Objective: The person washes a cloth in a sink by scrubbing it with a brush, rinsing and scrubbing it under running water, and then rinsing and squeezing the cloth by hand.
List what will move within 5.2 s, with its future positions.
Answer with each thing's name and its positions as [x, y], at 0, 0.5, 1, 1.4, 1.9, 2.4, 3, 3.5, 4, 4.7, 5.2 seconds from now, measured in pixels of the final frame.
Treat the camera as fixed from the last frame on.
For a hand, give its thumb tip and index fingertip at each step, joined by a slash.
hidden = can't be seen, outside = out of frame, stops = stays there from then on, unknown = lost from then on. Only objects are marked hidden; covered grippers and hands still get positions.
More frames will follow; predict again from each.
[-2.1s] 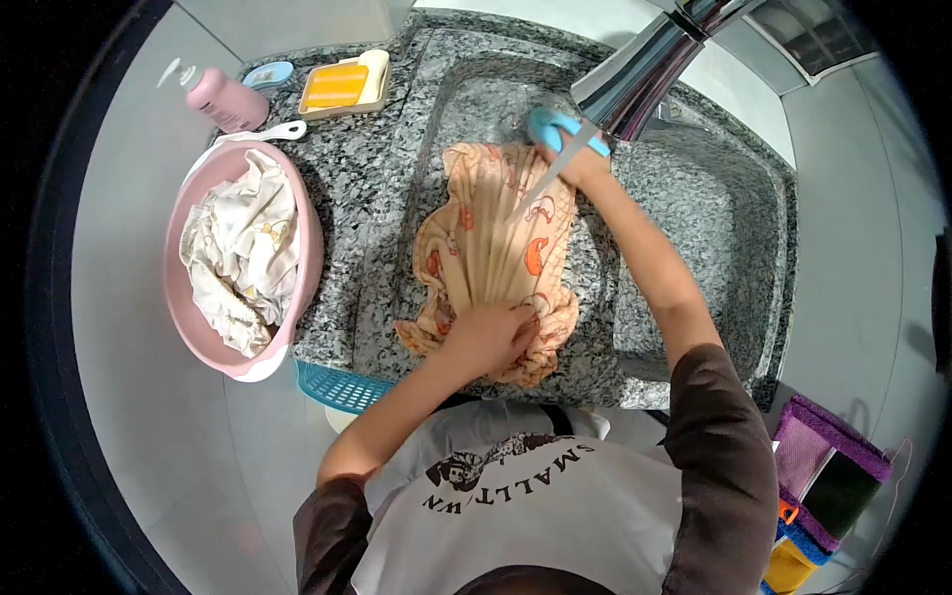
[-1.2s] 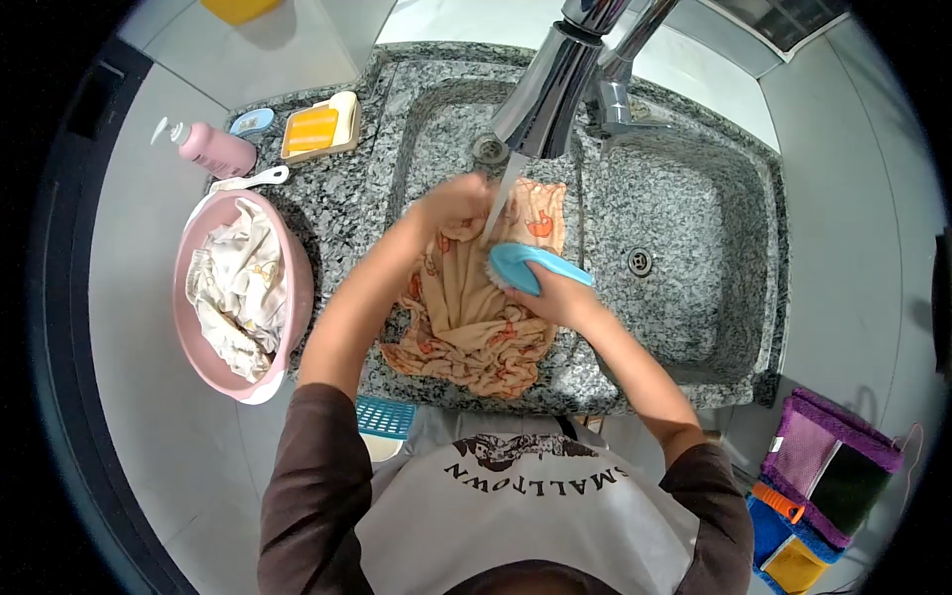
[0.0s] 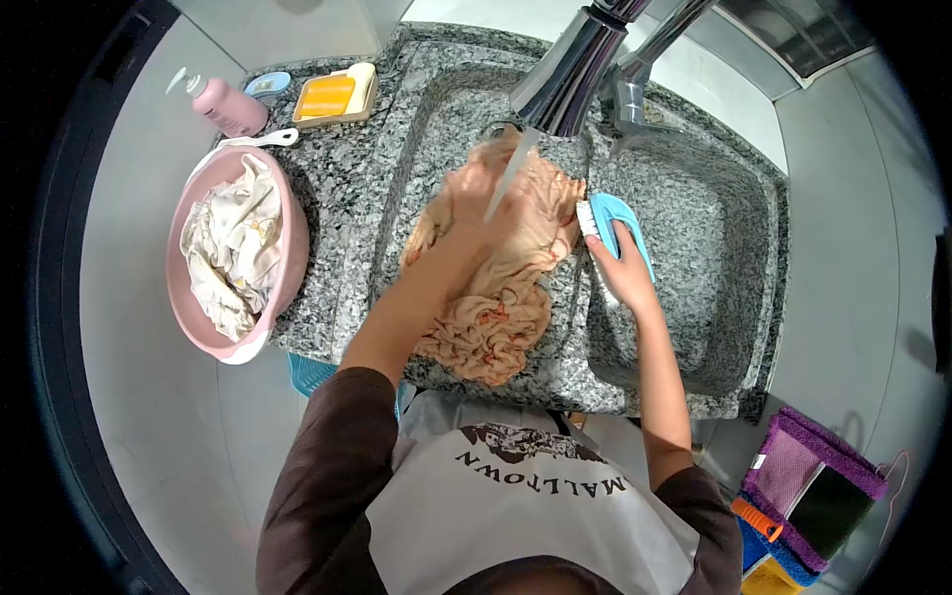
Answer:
peach patterned cloth: [494, 265] [485, 265] [474, 265] [478, 263] [475, 271] [466, 270] [473, 264] [476, 265] [487, 261] [507, 191] [473, 199]
light blue scrub brush: [614, 231] [465, 234] [479, 207] [504, 198] [529, 252] [489, 143] [466, 235] [479, 177] [641, 262] [645, 282] [645, 282]
left hand: [523, 210]/[514, 181] [472, 295]/[466, 280] [472, 298]/[467, 295] [465, 257]/[465, 229] [456, 282]/[452, 261] [469, 298]/[470, 291] [475, 305]/[473, 294] [482, 303]/[480, 296] [503, 325]/[499, 285] [521, 173]/[505, 148] [506, 254]/[511, 234]
right hand: [588, 237]/[609, 215] [453, 251]/[458, 216] [456, 216]/[456, 179] [478, 216]/[496, 189] [498, 277]/[521, 245] [468, 175]/[473, 144] [451, 232]/[445, 194] [464, 202]/[463, 167] [616, 261]/[639, 251] [570, 197]/[582, 175] [473, 155]/[489, 147]

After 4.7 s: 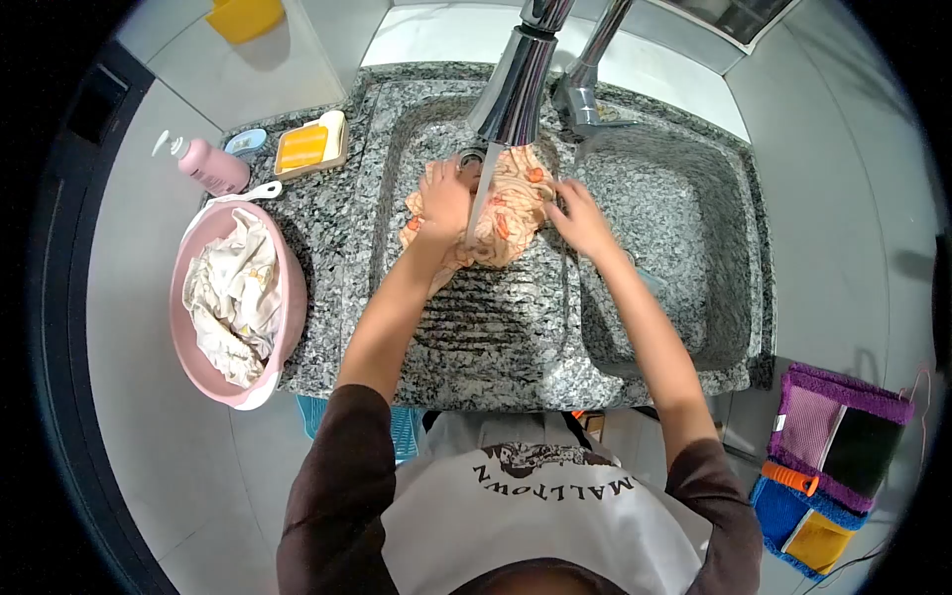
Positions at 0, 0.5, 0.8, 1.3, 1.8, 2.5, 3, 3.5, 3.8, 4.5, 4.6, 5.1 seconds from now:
peach patterned cloth: [483, 211] [454, 225] [474, 252] [473, 278] [471, 285] [476, 304] [469, 237] [470, 235] [467, 210] [461, 249] [461, 238] [481, 252]
left hand: [494, 192]/[475, 171] [493, 271]/[495, 252] [496, 363]/[491, 359] [484, 331]/[470, 299] [455, 230]/[444, 205] [469, 325]/[470, 284] [467, 237]/[458, 212] [470, 238]/[452, 199] [461, 202]/[448, 183] [466, 249]/[448, 219] [463, 240]/[446, 218] [464, 250]/[472, 215]
right hand: [543, 206]/[551, 184] [448, 184]/[461, 174] [485, 93]/[473, 99] [461, 272]/[461, 251] [453, 230]/[461, 185] [490, 314]/[474, 276] [481, 224]/[476, 203] [461, 221]/[468, 197] [458, 184]/[466, 182] [464, 235]/[468, 221] [462, 223]/[469, 216] [498, 224]/[504, 220]

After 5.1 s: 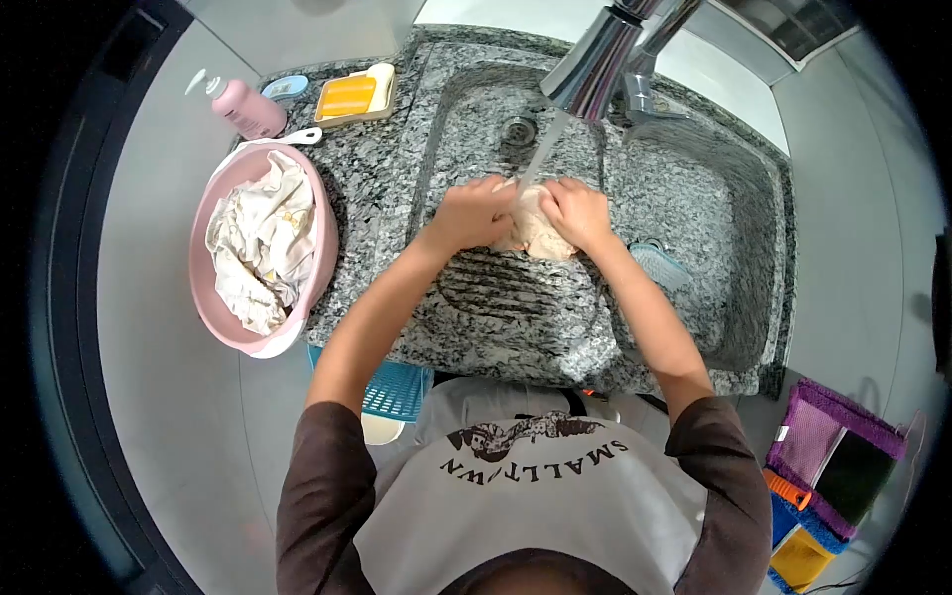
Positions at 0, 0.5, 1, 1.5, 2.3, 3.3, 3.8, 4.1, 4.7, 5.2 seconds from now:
peach patterned cloth: [524, 220] [521, 203] [524, 182] [511, 190] [498, 164] [502, 166] [506, 196] [502, 204] [498, 238] [500, 240]
left hand: [507, 216]/[519, 183] [499, 226]/[503, 176] [517, 186]/[509, 151] [495, 200]/[502, 165] [493, 146]/[490, 145] [516, 202]/[511, 173] [493, 248]/[514, 239] [494, 258]/[500, 256] [509, 290]/[504, 255] [507, 289]/[505, 257]
right hand: [544, 196]/[549, 192] [542, 195]/[547, 182] [521, 174]/[530, 167] [526, 191]/[527, 173] [516, 149]/[518, 134] [549, 176]/[543, 162] [509, 188]/[514, 171] [516, 140]/[517, 138] [482, 199]/[494, 195] [482, 207]/[496, 206]

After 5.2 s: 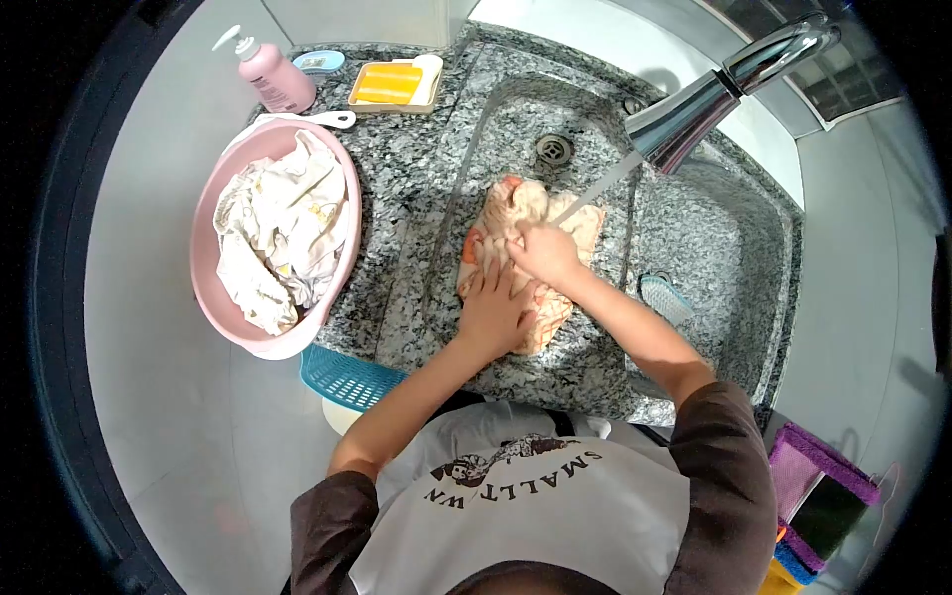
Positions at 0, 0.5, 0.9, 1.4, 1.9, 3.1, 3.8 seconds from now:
peach patterned cloth: [528, 260] [528, 251] [529, 275] [539, 216] [542, 236] [544, 255] [528, 269]
chrome faucet lever: [701, 164] [701, 164] [701, 164] [701, 164] [694, 170] [714, 183] [714, 183]
left hand: [530, 312]/[532, 279] [510, 251]/[509, 199] [511, 314]/[531, 253] [533, 219]/[523, 190] [530, 253]/[526, 204] [566, 201]/[568, 173] [538, 212]/[561, 173]
right hand: [514, 224]/[526, 224] [532, 185]/[553, 162] [524, 298]/[533, 259] [534, 213]/[550, 188] [692, 155]/[699, 162] [592, 197]/[577, 177] [589, 230]/[582, 222]

